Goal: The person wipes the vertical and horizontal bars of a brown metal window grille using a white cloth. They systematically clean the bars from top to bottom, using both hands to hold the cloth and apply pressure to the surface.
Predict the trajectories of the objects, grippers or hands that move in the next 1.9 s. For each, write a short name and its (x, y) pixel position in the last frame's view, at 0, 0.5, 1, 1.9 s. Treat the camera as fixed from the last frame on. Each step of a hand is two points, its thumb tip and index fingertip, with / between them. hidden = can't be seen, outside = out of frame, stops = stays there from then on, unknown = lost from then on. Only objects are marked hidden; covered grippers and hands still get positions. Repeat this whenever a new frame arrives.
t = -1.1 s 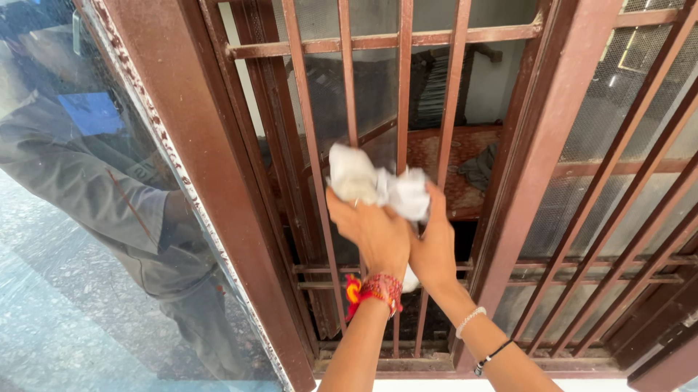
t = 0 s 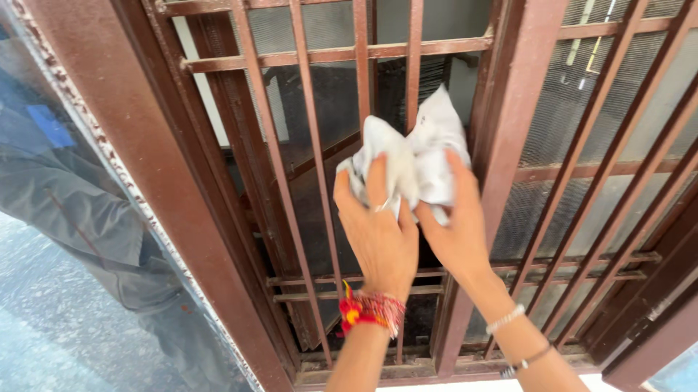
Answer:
white cloth: (410, 158) (398, 257) (410, 323) (404, 306)
left hand: (399, 203)/(373, 165) (386, 291)/(383, 264) (390, 324)/(384, 300) (391, 319)/(384, 312)
right hand: (420, 207)/(449, 162) (414, 286)/(415, 251) (424, 325)/(431, 304) (420, 311)/(418, 289)

